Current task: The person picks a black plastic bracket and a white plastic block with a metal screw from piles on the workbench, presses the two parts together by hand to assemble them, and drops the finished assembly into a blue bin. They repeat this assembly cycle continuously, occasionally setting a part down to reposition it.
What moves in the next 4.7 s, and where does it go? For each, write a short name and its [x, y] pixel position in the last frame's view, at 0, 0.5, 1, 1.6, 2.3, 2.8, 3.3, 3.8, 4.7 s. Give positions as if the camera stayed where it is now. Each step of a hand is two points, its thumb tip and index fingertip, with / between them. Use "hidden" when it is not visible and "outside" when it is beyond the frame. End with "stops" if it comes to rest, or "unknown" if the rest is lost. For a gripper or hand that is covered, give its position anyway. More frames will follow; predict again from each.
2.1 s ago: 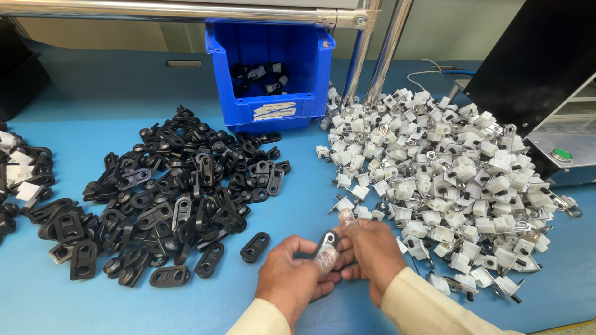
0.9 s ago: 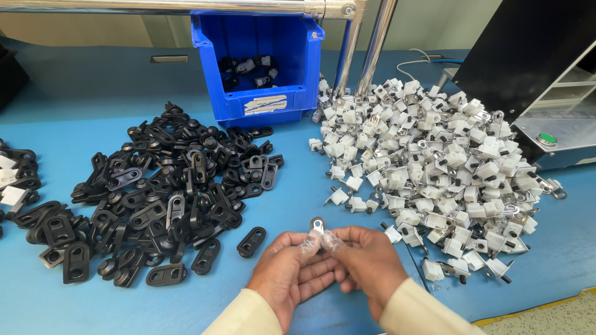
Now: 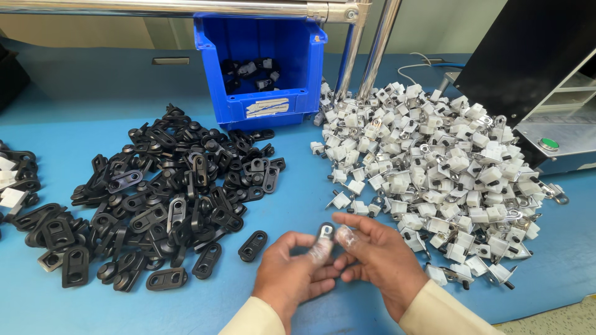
black bracket and white block assembly: [325, 236] [329, 247] [269, 63] stops
black plastic bracket: [252, 246] [252, 246] [257, 243] [257, 246] [270, 253] [285, 246] [297, 248] [290, 248] [287, 239]
white block with metal screw: [340, 201] [340, 201] [340, 201] [339, 200] [312, 215] [305, 218] [300, 231] [293, 239] [293, 229]
left hand: [327, 242]/[322, 245] [316, 262]/[320, 247] [256, 254]/[243, 231] [260, 265]/[253, 242] [260, 254]/[260, 241] [276, 241]/[270, 225] [286, 244]/[271, 241] [278, 240]/[277, 253] [302, 246]/[279, 264]
right hand: [344, 236]/[337, 226] [341, 236]/[331, 235] [332, 119]/[325, 116] [342, 197]/[340, 190] [311, 220]/[307, 200] [307, 223]/[304, 203] [301, 238]/[303, 222] [299, 248]/[298, 230] [294, 233]/[287, 221]

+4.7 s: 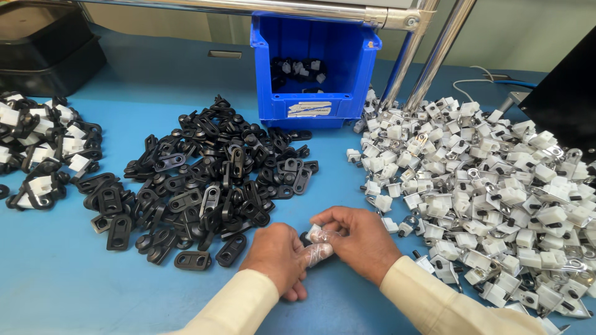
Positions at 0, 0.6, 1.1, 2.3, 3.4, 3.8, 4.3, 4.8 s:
black plastic bracket: [309, 243] [314, 253] [315, 254] [309, 253] [315, 254] [313, 253] [314, 238] [315, 237]
left hand: [324, 253]/[298, 266] [298, 242]/[309, 244] [311, 250]/[303, 231] [297, 248]/[300, 255] [315, 252]/[310, 264] [299, 244]/[308, 249] [315, 246]/[298, 225] [320, 245]/[315, 227]
right hand: [317, 238]/[313, 224] [323, 236]/[316, 221] [323, 242]/[315, 224] [316, 245]/[308, 226] [321, 242]/[312, 226] [321, 242]/[314, 224] [325, 236]/[318, 211] [325, 237]/[319, 218]

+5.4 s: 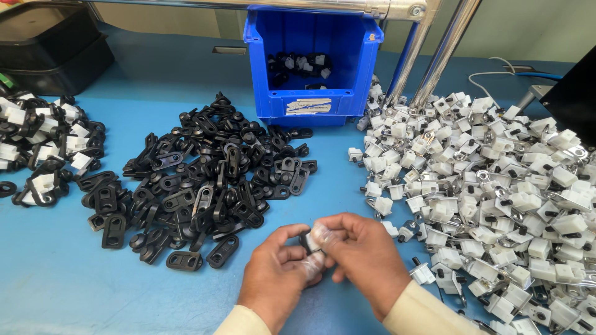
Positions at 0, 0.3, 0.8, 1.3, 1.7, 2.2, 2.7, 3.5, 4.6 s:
black plastic bracket: [309, 246] [310, 249] [309, 245] [309, 241] [309, 242] [307, 242] [322, 223] [318, 221] [325, 235]
white block with metal screw: [314, 241] [307, 243] [305, 242] [308, 239] [307, 240] [307, 242] [321, 228] [318, 227] [327, 238]
left hand: [320, 254]/[308, 229] [313, 256]/[308, 231] [313, 253]/[305, 233] [315, 251]/[308, 225] [314, 249]/[303, 231] [307, 248]/[303, 236] [310, 228]/[321, 230] [308, 225]/[315, 227] [326, 241]/[325, 238]
right hand: [314, 230]/[313, 231] [320, 239]/[322, 249] [326, 245]/[314, 234] [321, 245]/[317, 249] [324, 243]/[318, 248] [323, 237]/[321, 242] [334, 218]/[328, 226] [330, 222]/[325, 233] [333, 218]/[331, 228]

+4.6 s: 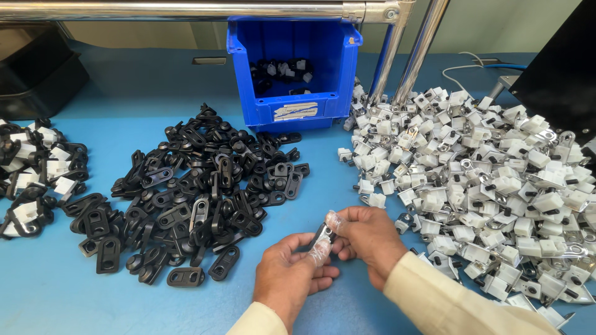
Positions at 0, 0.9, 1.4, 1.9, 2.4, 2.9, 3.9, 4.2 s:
black plastic bracket: [323, 236] [322, 234] [321, 232] [328, 236] [324, 260] hidden hidden hidden
white block with metal screw: [325, 239] [322, 239] [320, 236] [326, 240] [324, 254] hidden hidden hidden
black plastic bracket: [223, 262] [223, 262] [223, 262] [223, 262] [223, 262] [223, 262] [294, 285] [297, 278]
black plastic bracket: hidden hidden hidden hidden hidden hidden [282, 251] [279, 239]
left hand: [324, 242]/[323, 240] [323, 234]/[324, 245] [322, 231]/[322, 240] [320, 239]/[327, 244] [324, 272]/[320, 261] [299, 273]/[294, 261] [291, 278]/[286, 235] [273, 281]/[265, 257]
right hand: [329, 218]/[328, 228] [339, 215]/[337, 238] [337, 236]/[323, 230] [346, 244]/[343, 224] [342, 255]/[333, 249] [344, 178]/[337, 171] [371, 217]/[364, 199] [360, 244]/[344, 223]

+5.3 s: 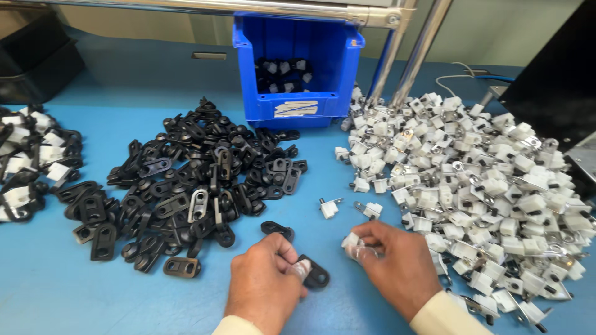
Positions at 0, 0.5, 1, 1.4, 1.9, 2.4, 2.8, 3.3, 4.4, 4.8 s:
black plastic bracket: [313, 272] [335, 261] [331, 260] [326, 259] [333, 259] [330, 259] [329, 257] [331, 257] [326, 249] [321, 255]
white block with metal screw: [352, 244] [341, 250] [337, 250] [332, 256] [331, 248] [329, 242] [330, 242] [330, 241] [332, 244] [318, 248]
left hand: [308, 263]/[294, 267] [320, 260]/[313, 261] [320, 254]/[318, 267] [316, 248]/[318, 260] [322, 257]/[317, 265] [334, 255]/[322, 274] [315, 247]/[319, 248] [337, 248]/[322, 271] [342, 268]/[326, 228] [323, 261]/[315, 234]
right hand: [350, 249]/[357, 231] [341, 260]/[347, 232] [340, 261]/[340, 239] [338, 265]/[332, 245] [339, 249]/[330, 233] [332, 245]/[324, 234] [334, 245]/[328, 229] [336, 244]/[326, 230] [332, 242]/[330, 238] [331, 238]/[332, 251]

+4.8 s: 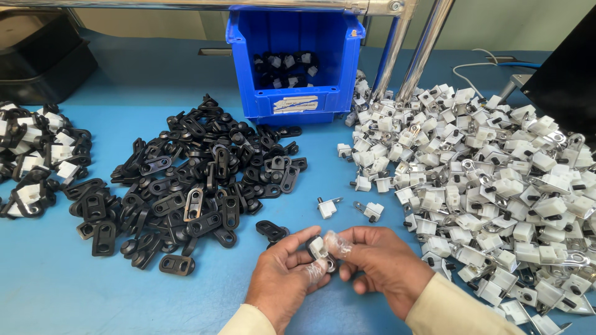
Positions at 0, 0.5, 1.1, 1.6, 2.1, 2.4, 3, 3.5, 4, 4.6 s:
black plastic bracket: [320, 254] [323, 261] [324, 260] [321, 253] [320, 252] [317, 250] [316, 247] [318, 244] [336, 245] [336, 236]
white block with metal screw: [319, 248] [319, 254] [321, 257] [317, 250] [316, 250] [315, 249] [313, 245] [316, 242] [334, 247] [336, 241]
left hand: [323, 261]/[317, 233] [327, 267]/[324, 240] [331, 269]/[329, 236] [328, 257]/[319, 239] [327, 255]/[317, 242] [328, 254]/[315, 243] [327, 246]/[311, 237] [329, 245]/[315, 236] [334, 249]/[334, 244] [335, 241]/[336, 247]
right hand: [330, 238]/[332, 251] [326, 251]/[333, 257] [326, 247]/[332, 260] [337, 258]/[328, 251] [339, 230]/[330, 250] [332, 239]/[328, 252] [339, 225]/[328, 247] [336, 236]/[331, 249] [348, 226]/[345, 233] [345, 233]/[343, 242]

